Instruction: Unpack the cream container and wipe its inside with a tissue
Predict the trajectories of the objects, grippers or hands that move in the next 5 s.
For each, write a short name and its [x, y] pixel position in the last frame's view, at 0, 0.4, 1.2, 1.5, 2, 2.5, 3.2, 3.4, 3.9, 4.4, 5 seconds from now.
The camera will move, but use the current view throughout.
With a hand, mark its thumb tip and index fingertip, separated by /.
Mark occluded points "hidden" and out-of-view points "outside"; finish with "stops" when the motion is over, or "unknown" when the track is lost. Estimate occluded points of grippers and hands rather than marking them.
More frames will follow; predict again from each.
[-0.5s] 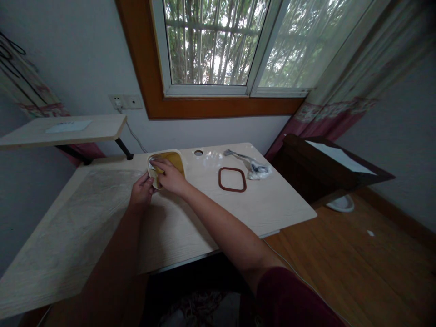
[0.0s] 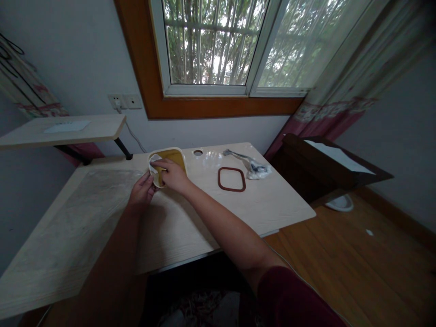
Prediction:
cream plastic container: [168, 167] [167, 167] [169, 167] [169, 167] [170, 168] [172, 169] [171, 168] [173, 169] [178, 171] [182, 172] [184, 172]
white tissue: [154, 163] [154, 168] [156, 168] [158, 181] [158, 170] [157, 165] [160, 178] [162, 182] [173, 183] [178, 185] [187, 184]
left hand: [153, 177]/[156, 170] [154, 178]/[157, 170] [154, 177]/[157, 170] [154, 178]/[157, 171] [154, 177]/[157, 171] [156, 178]/[160, 172] [157, 178]/[159, 172] [158, 178]/[159, 173] [163, 180]/[160, 182] [168, 182]/[166, 184] [171, 182]/[170, 186]
right hand: [163, 172]/[148, 167] [163, 174]/[149, 172] [165, 175]/[151, 166] [164, 179]/[155, 180] [164, 177]/[153, 169] [165, 176]/[153, 159] [167, 181]/[157, 179] [167, 185]/[161, 186] [185, 195]/[178, 190] [183, 200]/[178, 190] [192, 199]/[188, 186]

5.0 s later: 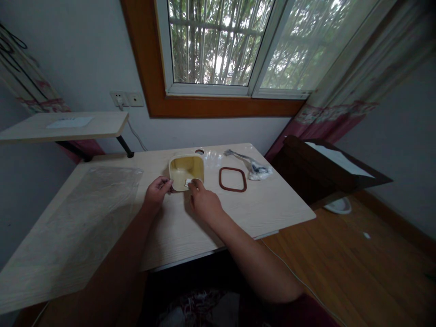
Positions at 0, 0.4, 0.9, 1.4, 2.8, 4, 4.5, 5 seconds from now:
cream plastic container: [186, 171] [189, 171] [188, 170] [189, 171] [186, 172] [176, 172] [174, 173] [171, 173]
white tissue: [189, 183] [179, 186] [190, 183] [186, 184] [186, 183] [171, 191] [172, 191] [178, 186]
left hand: [173, 181]/[172, 184] [177, 181]/[174, 184] [176, 181]/[174, 184] [177, 182]/[175, 184] [172, 180]/[168, 181] [161, 182]/[158, 189] [159, 181]/[156, 188] [157, 181]/[154, 188]
right hand: [193, 198]/[190, 185] [185, 203]/[183, 186] [194, 199]/[192, 184] [191, 201]/[188, 184] [192, 192]/[186, 183] [177, 207]/[171, 191] [176, 208]/[173, 191] [183, 203]/[180, 187]

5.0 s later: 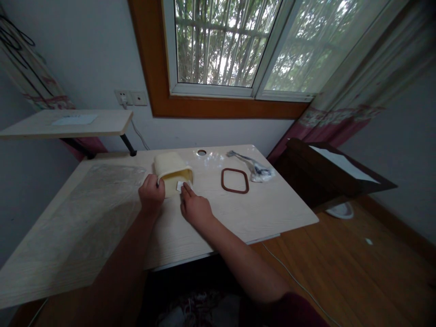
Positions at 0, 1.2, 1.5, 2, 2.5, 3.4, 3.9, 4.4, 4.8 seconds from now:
cream plastic container: [174, 173] [179, 170] [179, 171] [180, 170] [180, 171] [178, 170] [179, 170] [183, 169] [186, 168]
left hand: [159, 180]/[157, 187] [166, 179]/[160, 185] [165, 178]/[160, 187] [166, 178]/[161, 186] [166, 178]/[161, 186] [163, 179]/[159, 187] [164, 179]/[160, 187] [170, 179]/[165, 185] [173, 179]/[169, 186]
right hand: [185, 203]/[183, 186] [191, 191]/[184, 182] [189, 191]/[182, 183] [188, 192]/[181, 183] [186, 191]/[181, 183] [182, 193]/[179, 183] [180, 194]/[178, 184] [187, 192]/[181, 182] [188, 191]/[180, 181]

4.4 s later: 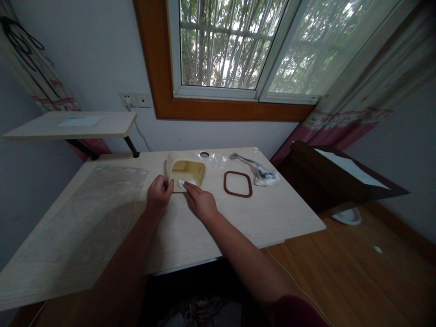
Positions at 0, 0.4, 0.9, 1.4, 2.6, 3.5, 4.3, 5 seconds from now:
white tissue: [181, 183] [181, 183] [186, 183] [185, 183] [182, 184] [190, 178] [183, 185] [179, 185]
right hand: [189, 195]/[183, 185] [190, 194]/[182, 183] [190, 197]/[188, 184] [188, 199]/[187, 184] [188, 198]/[184, 184] [199, 188]/[194, 179] [192, 194]/[186, 186] [185, 196]/[182, 186]

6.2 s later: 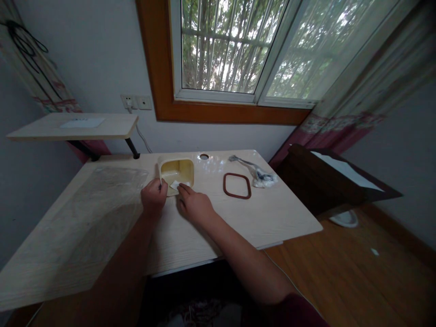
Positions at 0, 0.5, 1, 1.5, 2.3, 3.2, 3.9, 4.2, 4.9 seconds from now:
left hand: [163, 181]/[161, 191] [163, 182]/[161, 191] [164, 182]/[161, 192] [164, 182]/[161, 192] [164, 181]/[161, 191] [164, 181]/[161, 191] [164, 181]/[161, 192] [165, 180]/[161, 191] [173, 181]/[168, 186]
right hand: [179, 203]/[176, 188] [181, 201]/[179, 186] [179, 202]/[176, 187] [176, 206]/[171, 189] [177, 204]/[173, 188] [176, 206]/[172, 190] [180, 204]/[176, 188] [184, 198]/[181, 187] [178, 193]/[178, 187]

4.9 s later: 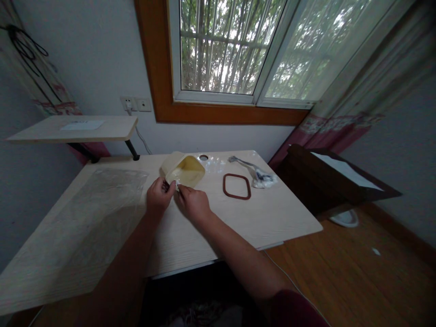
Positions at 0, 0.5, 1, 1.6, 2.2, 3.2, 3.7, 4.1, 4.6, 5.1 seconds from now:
white tissue: [177, 185] [176, 190] [175, 195] [176, 193] [180, 188] [182, 186] [182, 184] [175, 191] [183, 185] [177, 191]
right hand: [179, 194]/[178, 188] [176, 194]/[174, 187] [174, 205]/[173, 188] [180, 205]/[176, 192] [185, 202]/[181, 192] [186, 202]/[183, 189] [189, 200]/[186, 186] [179, 205]/[176, 190] [190, 202]/[186, 188] [185, 202]/[179, 193]

